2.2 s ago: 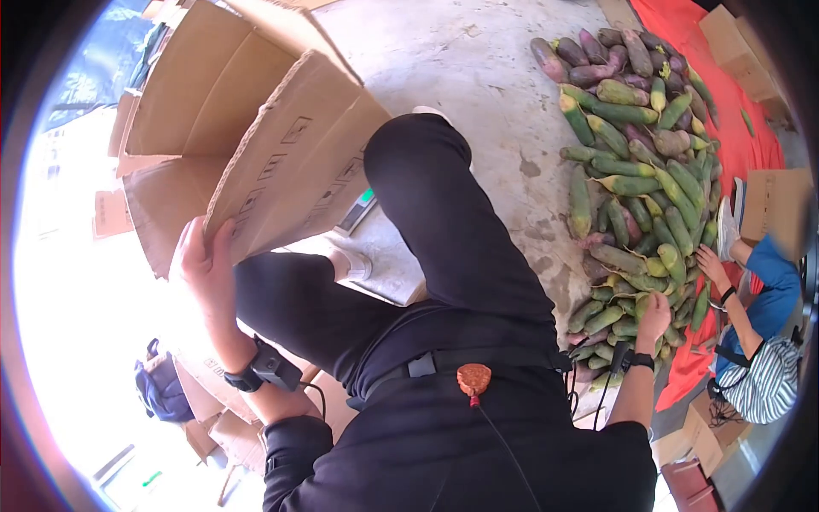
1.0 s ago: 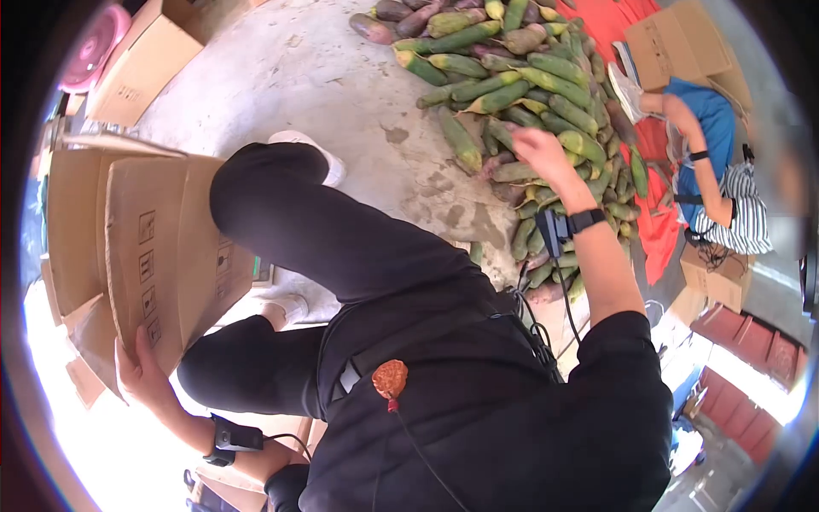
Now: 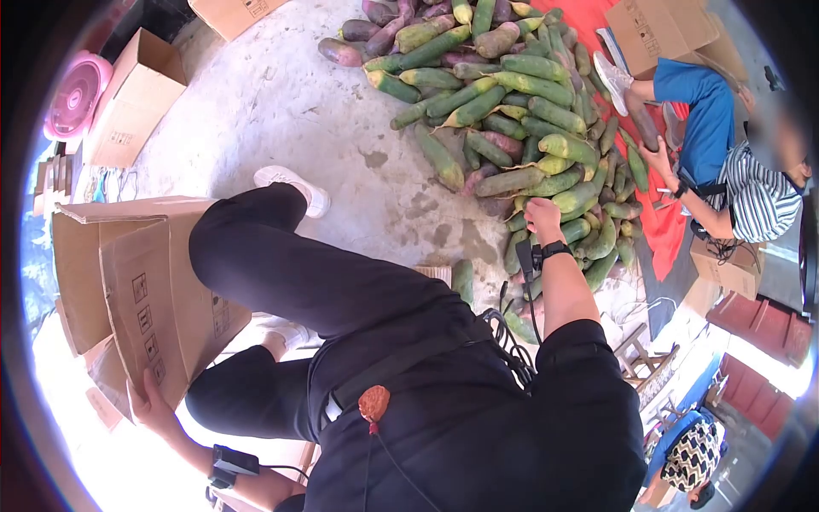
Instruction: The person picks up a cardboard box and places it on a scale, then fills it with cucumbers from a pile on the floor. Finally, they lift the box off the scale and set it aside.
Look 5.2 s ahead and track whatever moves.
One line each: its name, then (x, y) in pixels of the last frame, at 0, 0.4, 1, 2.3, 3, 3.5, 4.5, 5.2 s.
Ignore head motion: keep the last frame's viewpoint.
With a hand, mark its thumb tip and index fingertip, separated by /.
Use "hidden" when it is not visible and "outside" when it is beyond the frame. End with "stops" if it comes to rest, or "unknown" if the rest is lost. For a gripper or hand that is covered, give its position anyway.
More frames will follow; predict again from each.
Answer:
green cucumber: (533, 245) (533, 245) (537, 238) (52, 311) hidden hidden hidden hidden
green cucumber with yellow end: (473, 108) (473, 108) (473, 108) (473, 108) (473, 108) (473, 108) (471, 113) (199, 68)
right hand: (528, 206)/(529, 201) (541, 255)/(544, 255) (518, 252)/(534, 258) (75, 318)/(74, 293) (426, 143)/(427, 139) (442, 124)/(443, 126) (458, 132)/(461, 138) (226, 20)/(223, 16)

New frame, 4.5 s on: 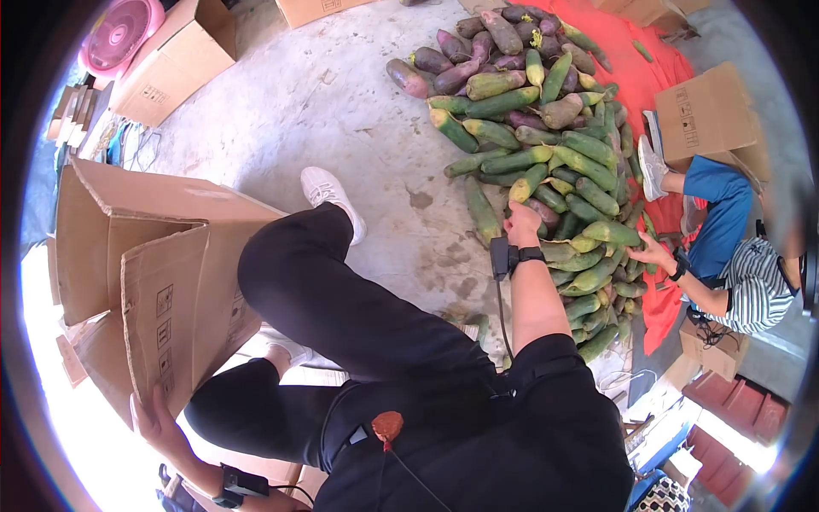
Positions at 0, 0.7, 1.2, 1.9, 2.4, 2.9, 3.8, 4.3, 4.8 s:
green cucumber with yellow end: (527, 183) (354, 87) hidden hidden hidden hidden hidden hidden hidden
green cucumber with yellow end: (490, 132) (490, 132) (490, 132) (490, 132) (490, 132) (490, 132) (493, 141) (512, 143) (472, 85)
left hand: (151, 390)/(145, 384) (153, 391)/(147, 392) (152, 389)/(146, 386) (153, 388)/(145, 386) (151, 389)/(145, 387) (152, 376)/(142, 371) (134, 367)/(133, 364) (145, 393)/(138, 384) (152, 389)/(145, 389)
right hand: (511, 198)/(512, 204) (474, 83)/(439, 54) (74, 302)/(84, 285) (479, 233)/(480, 230) (477, 218)/(478, 216) (480, 160)/(479, 157) (460, 137)/(460, 135) (526, 139)/(529, 139) (530, 49)/(523, 56)

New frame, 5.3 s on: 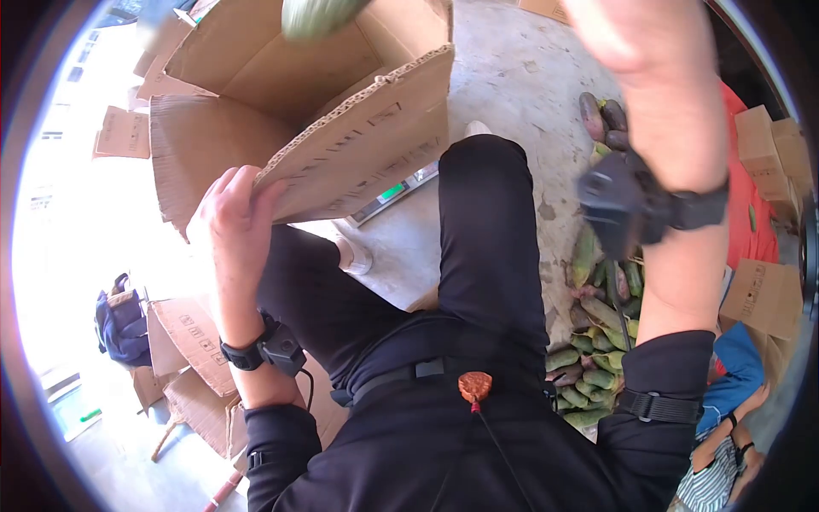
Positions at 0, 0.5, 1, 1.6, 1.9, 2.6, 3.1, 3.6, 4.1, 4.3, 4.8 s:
long green cucumber: (630, 235) (630, 235) (630, 235) (630, 235) (630, 235) (630, 235) (630, 235) (630, 235) (633, 237) (630, 236) (636, 185)
left hand: (271, 183)/(256, 182) (279, 183)/(267, 180) (265, 187)/(253, 181) (272, 175)/(261, 173) (274, 179)/(259, 177) (269, 187)/(256, 187) (269, 186)/(261, 176) (255, 192)/(244, 183) (239, 197)/(230, 182) (243, 194)/(232, 177) (272, 183)/(261, 180)

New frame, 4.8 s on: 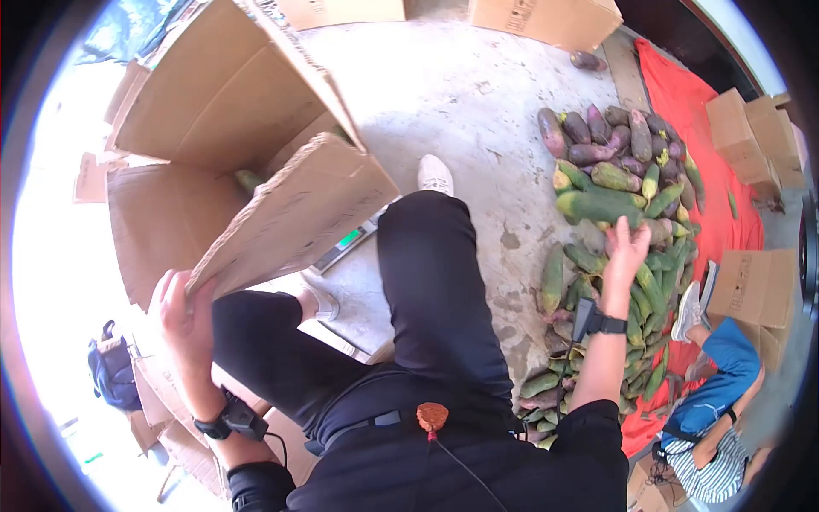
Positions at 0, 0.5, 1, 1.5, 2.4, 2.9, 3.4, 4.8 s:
long green cucumber: (599, 207) (157, 121) hidden hidden hidden hidden hidden hidden
left hand: (205, 280)/(195, 278) (210, 287)/(199, 289) (211, 283)/(202, 279) (205, 279)/(195, 272) (203, 278)/(197, 268) (200, 275)/(191, 259) (207, 284)/(199, 274) (188, 284)/(169, 261)
right hand: (624, 220)/(634, 213) (343, 34)/outside (522, 280)/(525, 271) (504, 314)/(504, 309) (515, 329)/(516, 325) (515, 336)/(517, 333) (522, 350)/(521, 346) (535, 369)/(532, 368)

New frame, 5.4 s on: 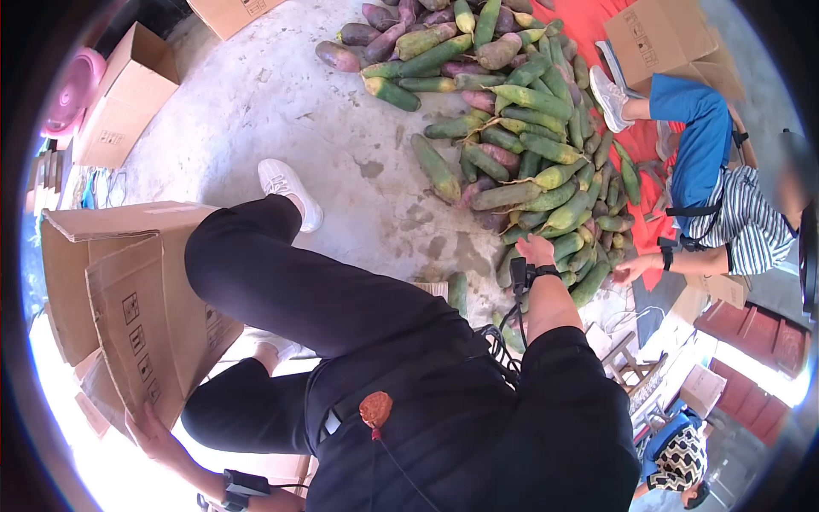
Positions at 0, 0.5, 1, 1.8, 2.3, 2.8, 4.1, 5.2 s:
green cucumber: (561, 246) (564, 216) (471, 164) (73, 376) hidden hidden hidden hidden
left hand: (142, 407)/(128, 405) (142, 407)/(128, 402) (143, 409)/(128, 405) (145, 411)/(138, 412) (145, 409)/(140, 408) (146, 408)/(138, 407) (146, 406)/(136, 406) (145, 415)/(143, 426)
right hand: (528, 235)/(528, 233) (552, 226)/(553, 215) (527, 155)/(519, 151) unknown

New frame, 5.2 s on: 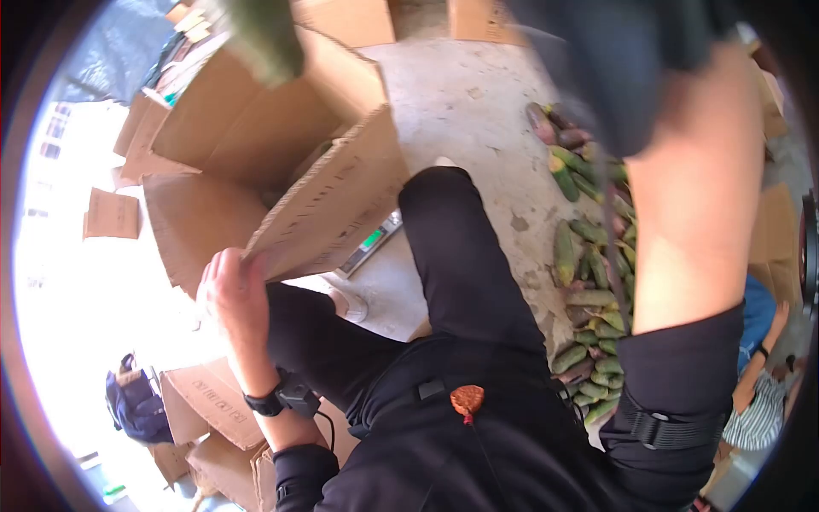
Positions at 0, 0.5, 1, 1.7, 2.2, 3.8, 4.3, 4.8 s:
cardboard box with cucumbers: (237, 467) (237, 467) (237, 467) (237, 467) (305, 493) outside outside outside
left hand: (257, 258)/(242, 265) (262, 252)/(247, 259) (252, 279)/(232, 261) (259, 373)/(233, 368) (327, 392)/(325, 391) (387, 428)/(388, 427) (258, 472)/(229, 467) (281, 488)/(283, 482)

